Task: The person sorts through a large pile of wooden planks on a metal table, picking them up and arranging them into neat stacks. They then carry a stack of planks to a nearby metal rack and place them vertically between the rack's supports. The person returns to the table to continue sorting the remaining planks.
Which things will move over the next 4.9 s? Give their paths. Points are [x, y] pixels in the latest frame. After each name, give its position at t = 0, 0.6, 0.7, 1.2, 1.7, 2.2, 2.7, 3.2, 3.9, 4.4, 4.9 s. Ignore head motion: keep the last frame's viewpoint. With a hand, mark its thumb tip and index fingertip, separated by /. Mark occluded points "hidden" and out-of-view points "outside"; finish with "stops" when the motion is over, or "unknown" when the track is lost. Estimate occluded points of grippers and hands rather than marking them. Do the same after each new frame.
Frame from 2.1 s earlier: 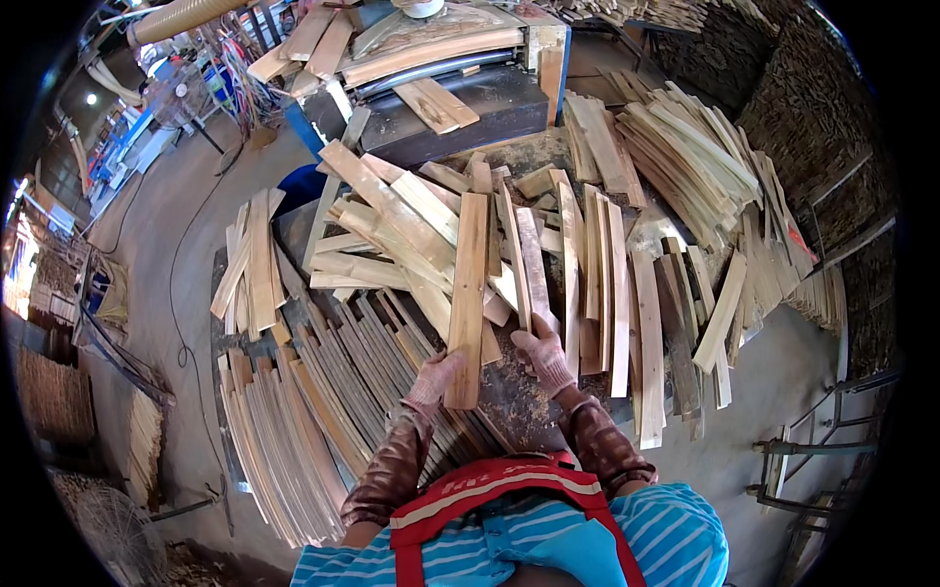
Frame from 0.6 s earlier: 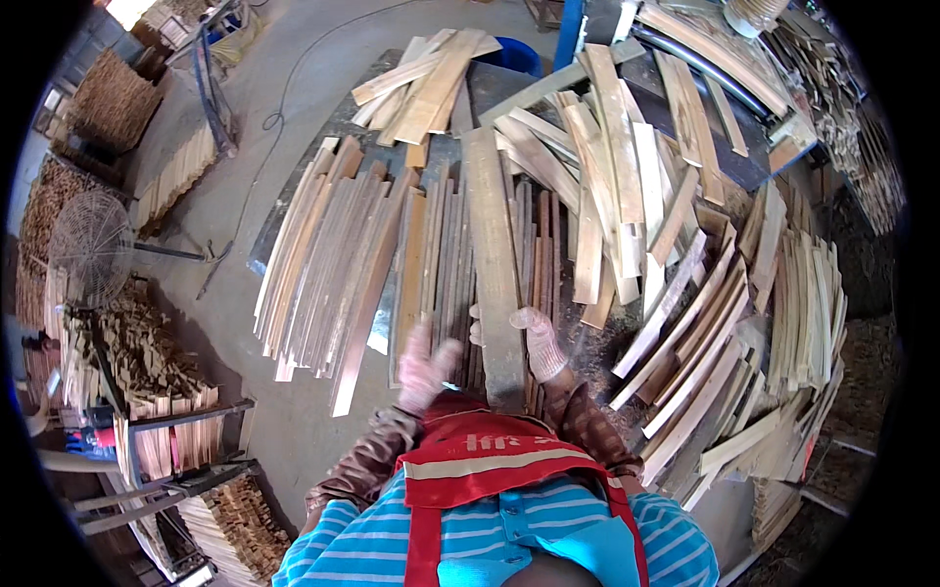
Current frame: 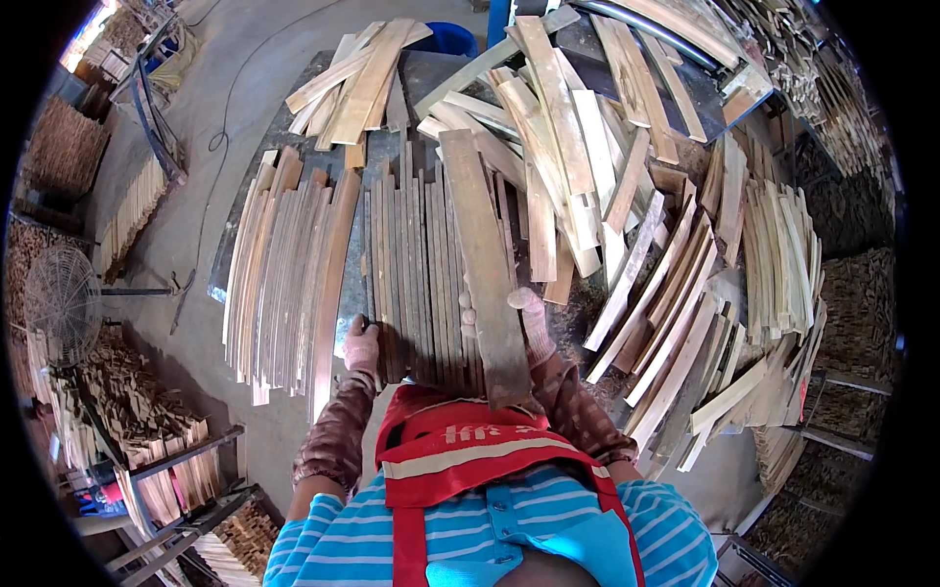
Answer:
brown wooden plank: [482, 264] [511, 259] [526, 284] [511, 295] [506, 287] [516, 288] [519, 304] [463, 270] [352, 262] [349, 260] hidden
row of dark-edged planks: [419, 279] [436, 280] [451, 276] [440, 281] [440, 275] [459, 270] [454, 268] [454, 268] [454, 268] [453, 271] [452, 262]
thin brown plank: hidden hidden hidden hidden hidden hidden [528, 337] [506, 305] [541, 311] [506, 290] hidden
left hand: [378, 325]/[362, 316] [378, 305]/[362, 293] [383, 303]/[366, 290] [378, 312]/[366, 301] [378, 304]/[349, 291] [392, 270]/[366, 244] [529, 306]/[522, 292] [469, 231]/[497, 249] [365, 313]/[333, 305] [350, 292]/[352, 296] [358, 293]/[348, 287]
right hand: [516, 299]/[471, 280] [518, 306]/[518, 286] [524, 337]/[540, 310] [504, 334]/[515, 319] [507, 342]/[520, 337] [519, 341]/[528, 338] [529, 357]/[533, 338] [510, 326]/[525, 298] [540, 368]/[546, 363] [493, 323]/[510, 316] [624, 205]/[660, 202]

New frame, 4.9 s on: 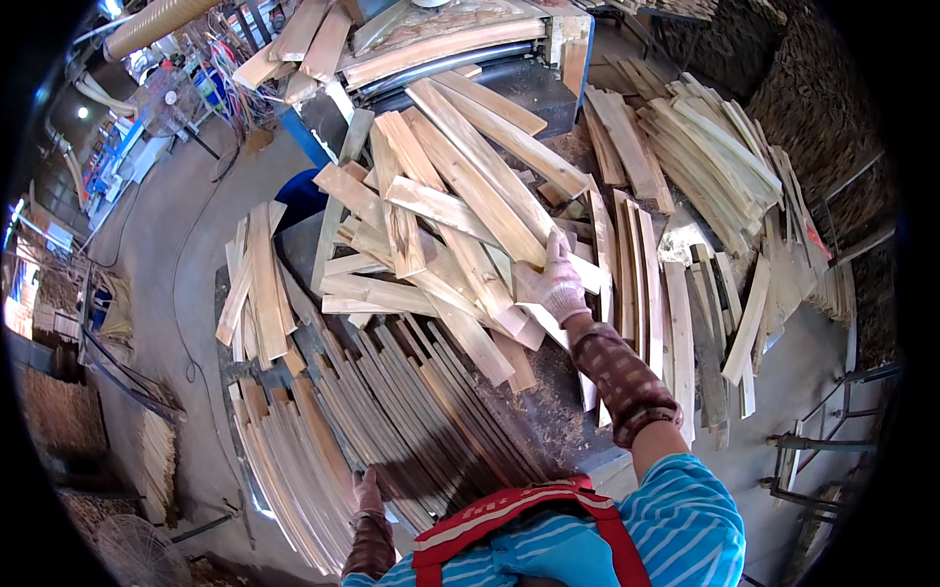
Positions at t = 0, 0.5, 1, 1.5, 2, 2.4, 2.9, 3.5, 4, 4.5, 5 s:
wide honey-colored plank: [477, 191] [457, 255] [466, 287] [485, 289] [470, 295] [503, 299] [518, 346] [356, 451] [357, 455] [345, 460] [341, 471]
pale wooden plank: [485, 158] [485, 158] [515, 209] [464, 277] [451, 281] [498, 304] [506, 364] [336, 477] [328, 473] [315, 473] [309, 482]
light tan plank: hidden [495, 124] [495, 124] [495, 124] [496, 187] [530, 315] [505, 404] [309, 508] [291, 492] [292, 486] [275, 496]
left hand: [369, 466]/[360, 463] [477, 328]/[488, 324] [482, 360]/[492, 351] [512, 379]/[514, 369] [499, 389]/[481, 364] [541, 427]/[509, 378] [445, 471]/[431, 458] [328, 534]/[310, 542] [293, 516]/[299, 519] [280, 510]/[283, 509] [288, 524]/[285, 524]
right hand: [523, 267]/[555, 233] [493, 344]/[496, 342] [578, 268]/[588, 249] [523, 287]/[532, 262] [531, 290]/[542, 274] [521, 399]/[511, 372] [556, 426]/[539, 408] [412, 517]/[401, 489] [375, 516]/[401, 483] [351, 519]/[374, 498] [343, 501]/[372, 482]

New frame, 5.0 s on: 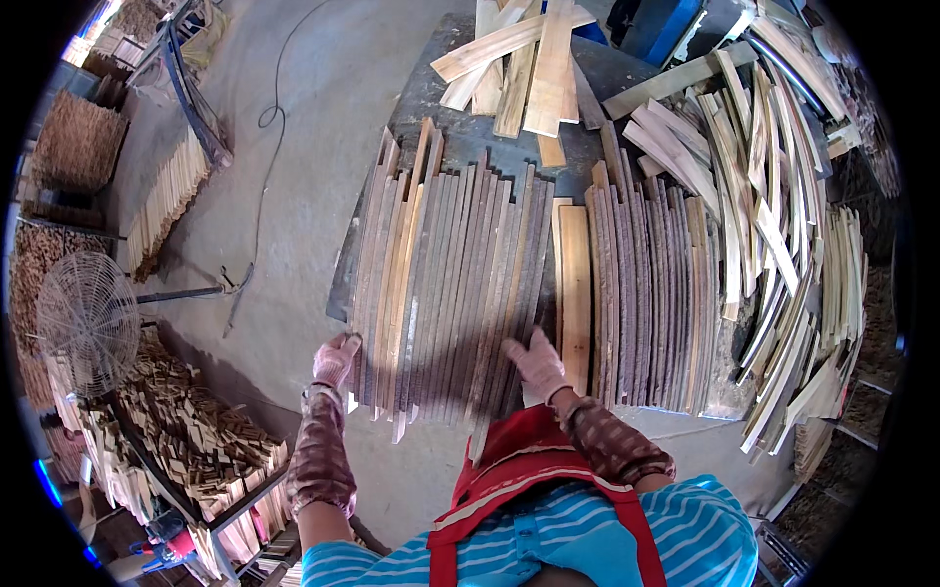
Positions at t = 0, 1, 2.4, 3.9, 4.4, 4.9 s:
row of pale-edged planks: [438, 286] [467, 274] stops
pale plank with dark underside: [775, 244] [775, 244] [754, 238] [736, 250] [740, 252] [776, 366]
orange-brown plank: hidden hidden [728, 201] [524, 296] [551, 281] [530, 277]
left hand: [358, 339]/[341, 337] [521, 328]/[522, 299] [619, 302]/[597, 269] [539, 318]/[536, 310] [570, 315]/[552, 290] [542, 296]/[530, 287]
right hand: [506, 340]/[534, 331] [538, 353]/[542, 350] [767, 260]/[773, 245] [772, 333]/[755, 311] [770, 361]/[753, 340] [774, 407]/[771, 401]

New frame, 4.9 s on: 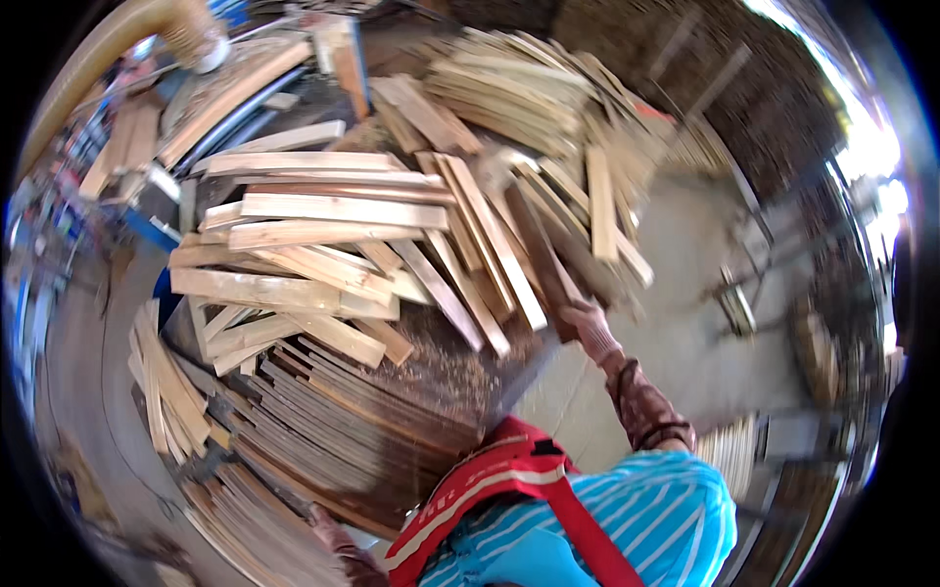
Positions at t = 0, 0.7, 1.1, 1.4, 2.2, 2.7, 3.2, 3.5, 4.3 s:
pale plank with dark underside: [540, 257] [555, 243] stops
plank with dark red streak: hidden [341, 191] [327, 218] [346, 257] [319, 321] [316, 302] [417, 308] [434, 289] [553, 224]
reddish-brown plank: [350, 192] [350, 192] [354, 192] [358, 192] [381, 239] [400, 252] [449, 294] [461, 272] [562, 213]
left hand: [310, 504]/[312, 497] [328, 477]/[300, 492] [372, 358]/[359, 352] [387, 274]/[382, 268] [366, 352]/[342, 351] [363, 326]/[363, 318] [456, 347]/[463, 337] [426, 322]/[419, 313] [415, 330]/[414, 332]
right hand: [564, 309]/[559, 305] [420, 203]/[424, 179] [403, 239]/[414, 218] [416, 205]/[425, 188] [387, 316]/[399, 300] [389, 275]/[403, 262] [483, 365]/[482, 320] [513, 347]/[507, 302] [589, 285]/[597, 251]

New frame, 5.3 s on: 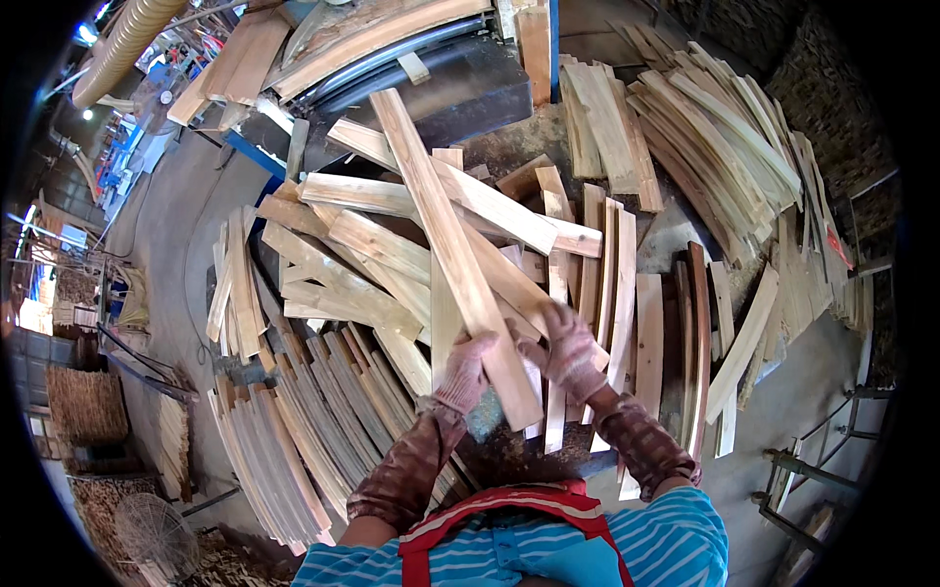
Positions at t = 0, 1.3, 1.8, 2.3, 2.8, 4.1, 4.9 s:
long pale plank: [455, 257] [353, 357] [344, 396] [310, 477] [243, 489] [245, 480] [257, 463]
short pale plank: [521, 293] [439, 265] [397, 370] [370, 445] [288, 461] [283, 446] [283, 438]
left hand: [491, 334]/[493, 318] [432, 403]/[446, 392] [467, 427]/[430, 393] [398, 461]/[401, 444] [324, 512]/[322, 502] [321, 469]/[294, 453] [308, 450]/[294, 431]
right hand: [526, 347]/[546, 298] [471, 348]/[502, 308] [426, 391]/[420, 378] [408, 432]/[395, 422] [316, 483]/[317, 470] [358, 484]/[361, 474] [367, 501]/[350, 490]

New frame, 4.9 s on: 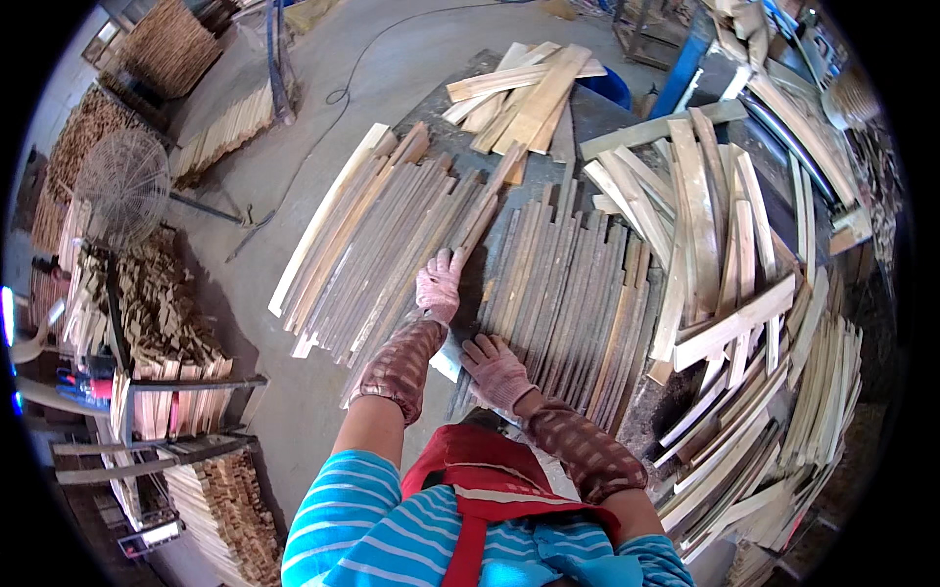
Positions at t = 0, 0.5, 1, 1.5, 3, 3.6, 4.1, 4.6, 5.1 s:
short pale plank: [470, 249] [455, 266] hidden hidden hidden hidden hidden hidden hidden
cream wooden plank: [734, 323] [734, 323] [734, 323] [739, 307] [704, 258] [519, 244] [470, 298] hidden hidden
wide cream plank: hidden hidden [766, 324] [766, 324] [766, 324] [766, 324] [739, 336] [771, 283] [718, 282]
narrow pale slat: [823, 229] [823, 229] [823, 229] [823, 229] [804, 260] [746, 411] [773, 420] stops
left hand: [448, 279]/[456, 249] [428, 307]/[433, 283] [479, 329]/[455, 305] [473, 324]/[449, 311] [680, 330]/[679, 335] [494, 349]/[489, 340] [454, 355]/[444, 351] [605, 365]/[606, 316] [668, 328]/[660, 313]
right hand: [472, 382]/[466, 356] [474, 389]/[463, 359] [473, 383]/[476, 370] [690, 316]/[728, 328] [764, 335]/[779, 308] [686, 414]/[706, 408] [727, 346]/[740, 325] [697, 355]/[713, 334] [759, 309]/[765, 302]

